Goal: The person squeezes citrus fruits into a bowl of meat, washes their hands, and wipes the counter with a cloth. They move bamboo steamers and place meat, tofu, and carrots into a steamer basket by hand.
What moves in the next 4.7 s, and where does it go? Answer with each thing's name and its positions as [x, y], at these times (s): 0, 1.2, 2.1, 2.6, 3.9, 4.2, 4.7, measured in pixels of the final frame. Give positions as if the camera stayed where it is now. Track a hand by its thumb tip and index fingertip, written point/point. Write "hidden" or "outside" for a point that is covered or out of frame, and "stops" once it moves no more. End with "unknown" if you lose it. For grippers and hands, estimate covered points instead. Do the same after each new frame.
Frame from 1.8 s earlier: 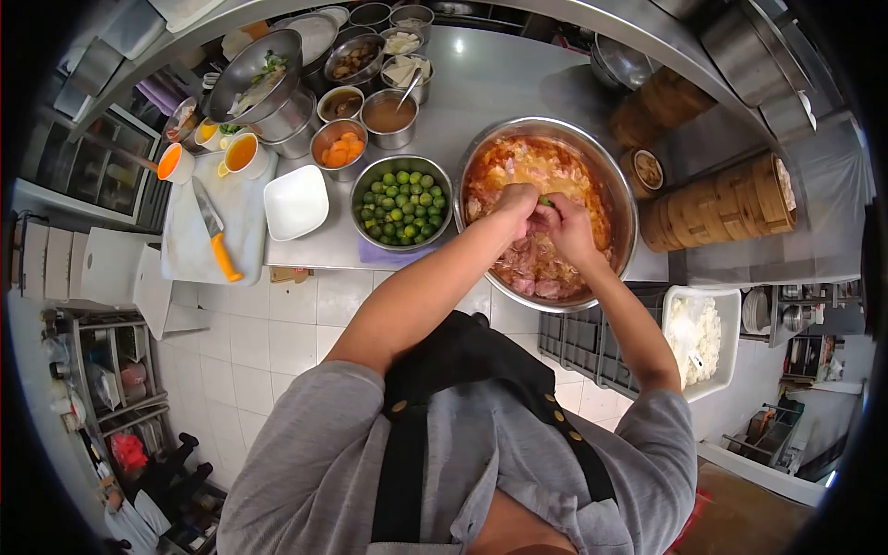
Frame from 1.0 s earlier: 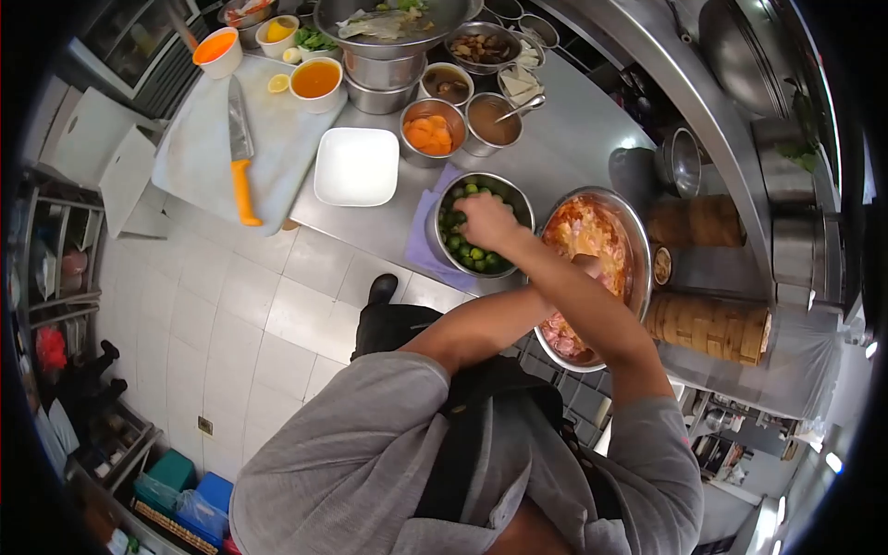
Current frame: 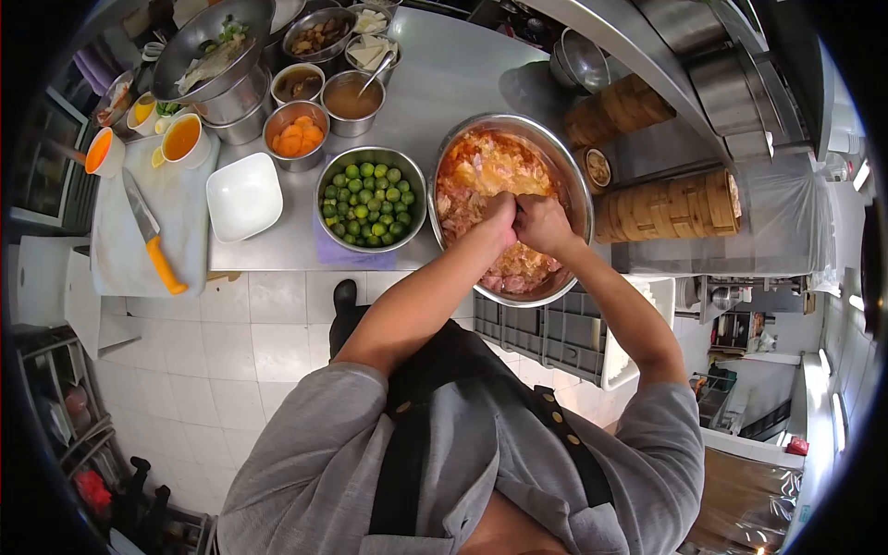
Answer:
small green calamansi: [519, 212] [521, 217] [561, 230] [539, 210] hidden hidden hidden
left hand: [514, 191]/[526, 191] [512, 191]/[521, 192] [553, 205]/[561, 209] [533, 195]/[541, 197] [497, 162]/[492, 180] [510, 150]/[502, 162] [496, 166]/[489, 177]
right hand: [518, 217]/[520, 206] [520, 211]/[522, 205] [560, 220]/[560, 214] [540, 215]/[539, 202] [412, 51]/[396, 20] [530, 210]/[523, 198] [510, 211]/[505, 200]

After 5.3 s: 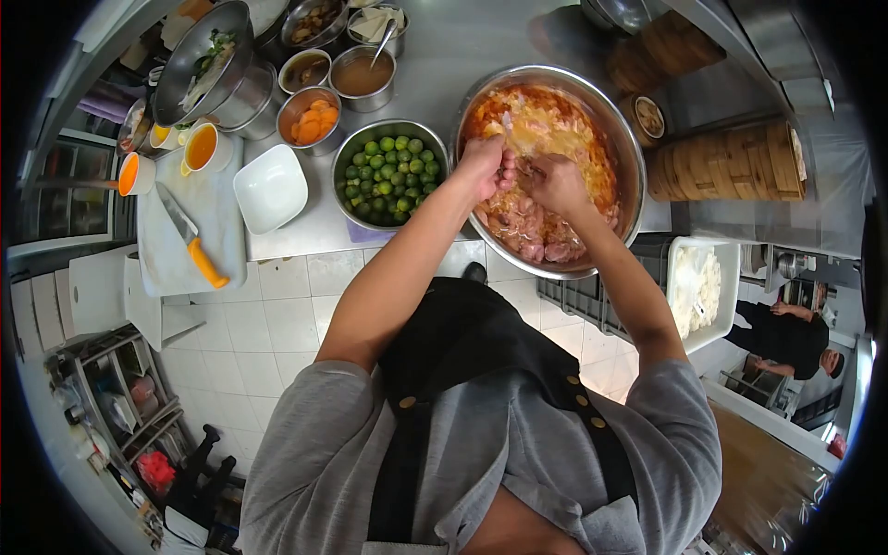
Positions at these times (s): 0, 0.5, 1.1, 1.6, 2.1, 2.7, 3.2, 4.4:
small green calamansi: hidden hidden hidden [528, 127] [567, 175] [568, 178] hidden hidden
left hand: [505, 135]/[507, 150] [545, 152]/[554, 153] [555, 151]/[556, 175] [550, 138]/[564, 142] [563, 152]/[571, 153] [566, 153]/[575, 153] [559, 152]/[567, 155] [531, 152]/[543, 165]
right hand: [535, 171]/[537, 166] [556, 182]/[544, 166] [398, 181]/[391, 170] [538, 136]/[523, 117] [568, 177]/[572, 170] [570, 189]/[569, 170] [567, 180]/[565, 168] [387, 179]/[365, 166]

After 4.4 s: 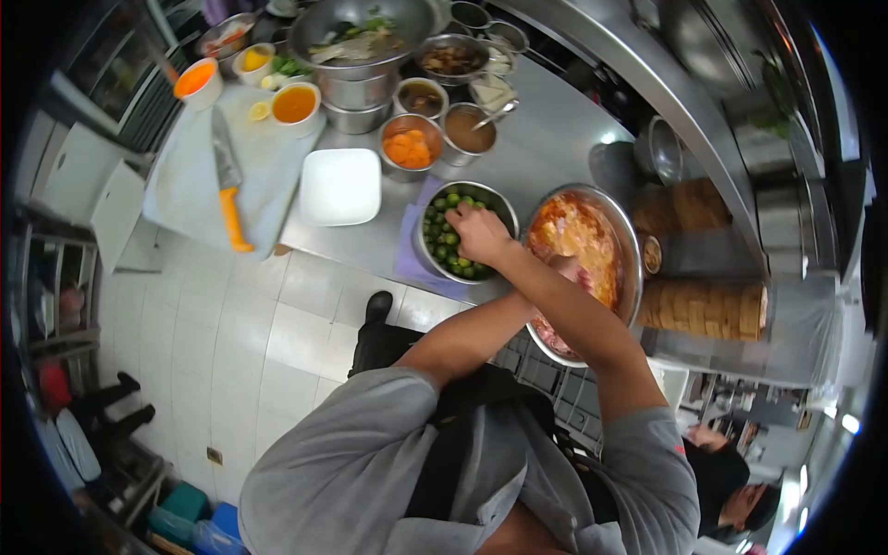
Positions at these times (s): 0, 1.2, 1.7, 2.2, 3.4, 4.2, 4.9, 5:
left hand: [578, 259]/[584, 272] [601, 276]/[610, 279] [599, 279]/[605, 286] [606, 273]/[603, 288] [596, 266]/[604, 273] [606, 283]/[607, 296] [594, 270]/[593, 284] [593, 275]/[592, 287]
right hand: [466, 234]/[452, 214] [611, 295]/[615, 288] [610, 292]/[613, 284] [626, 288]/[629, 278] [617, 282]/[617, 275] [627, 296]/[630, 290] [473, 215]/[466, 206] [464, 231]/[462, 221]

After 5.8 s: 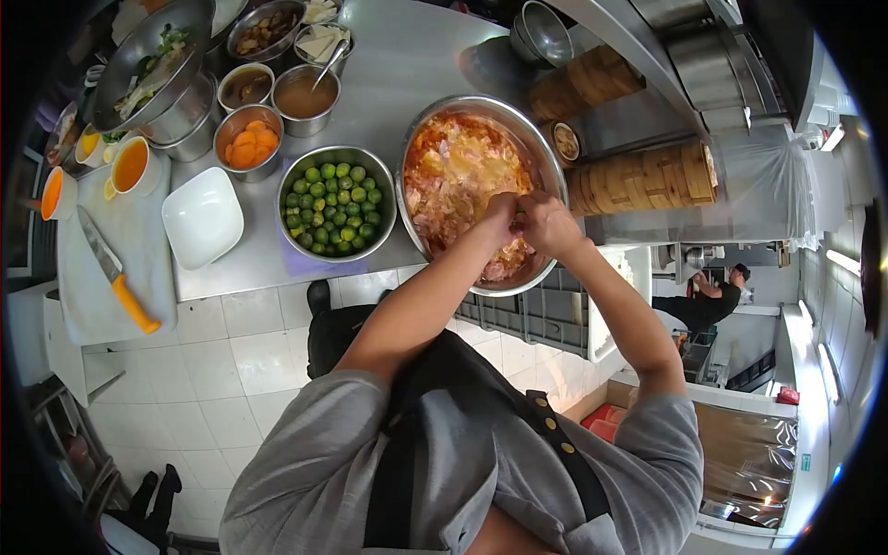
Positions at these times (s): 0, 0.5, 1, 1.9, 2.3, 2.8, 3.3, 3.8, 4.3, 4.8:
small green calamansi: [520, 215] [526, 214] [532, 212] [535, 211] outside hidden hidden hidden hidden hidden
bunch of citrus seeds: hidden hidden hidden hidden hidden hidden hidden [479, 196] [487, 207] [492, 211]
left hand: [518, 193]/[524, 196] [523, 194]/[528, 197] [522, 201]/[532, 209] [535, 194]/[538, 206] [515, 175]/[513, 192] [520, 158]/[513, 167] [530, 144]/[521, 152] [495, 177]/[494, 186] [494, 181]/[496, 193] [473, 182]/[481, 185]
right hand: [525, 220]/[524, 209] [529, 219]/[529, 206] [545, 208]/[535, 199] [541, 217]/[538, 204] [297, 10]/outside [566, 198]/[558, 179] [508, 202]/[509, 194] [541, 195]/[538, 188] [547, 179]/[542, 173] [546, 181]/[536, 165]

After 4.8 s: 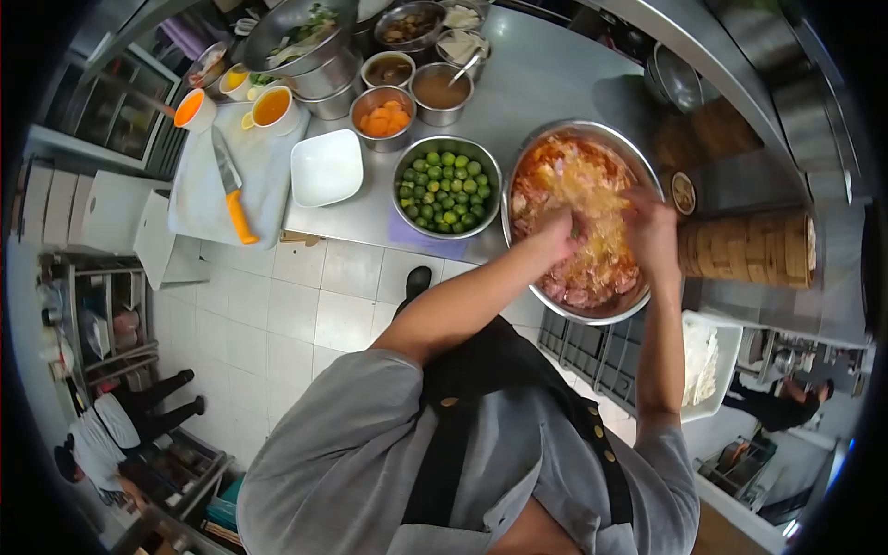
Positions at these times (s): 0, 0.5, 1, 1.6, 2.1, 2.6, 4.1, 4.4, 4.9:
small green calamansi: hidden [452, 210] [614, 211] [607, 235] [623, 217] [634, 214] outside [291, 53] hidden
bunch of citrus seeds: [583, 232] [586, 237] [596, 226] [605, 248] hidden hidden hidden hidden [584, 227]
left hand: [573, 202]/[579, 206] [587, 209]/[596, 221] [599, 196]/[610, 202] [610, 215]/[617, 216] [622, 195]/[630, 199] [634, 187]/[642, 190] [579, 167]/[588, 177] [573, 187]/[585, 201] [590, 202]/[594, 218]
right hand: [632, 210]/[625, 192] [458, 205]/[449, 194] [612, 220]/[610, 199] [611, 244]/[613, 229] [632, 222]/[634, 203] [639, 222]/[639, 198] outside [415, 149]/[426, 144] [420, 160]/[436, 154]

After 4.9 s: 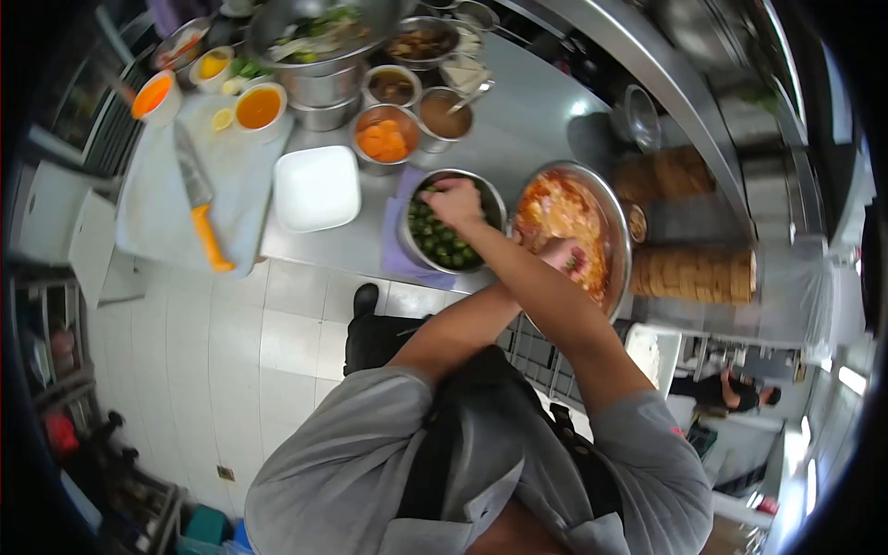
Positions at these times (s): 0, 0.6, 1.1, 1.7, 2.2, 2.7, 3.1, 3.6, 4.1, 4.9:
small green calamansi: [427, 191] [619, 258] [609, 254] [598, 250] [600, 241] [617, 230] [646, 239] [652, 246] [645, 243] [601, 216]
bunch of citrus seeds: [572, 262] [605, 271] [595, 264] [583, 255] [587, 243] [601, 227] hidden hidden hidden hidden
left hand: [578, 241]/[581, 254] [611, 245]/[619, 245] [606, 245]/[612, 254] [594, 232]/[604, 238] [601, 220]/[610, 230] [619, 222]/[617, 231] [622, 225]/[618, 232] [630, 223]/[621, 229] [620, 215]/[608, 219] [579, 215]/[583, 221]
right hand: [426, 190]/[438, 185] [621, 259]/[620, 246] [610, 266]/[615, 258] [601, 259]/[605, 252] [606, 246]/[606, 242] [622, 231]/[620, 223] [651, 252]/[651, 236] [659, 241]/[653, 247] [652, 238]/[645, 241] [600, 208]/[596, 205]

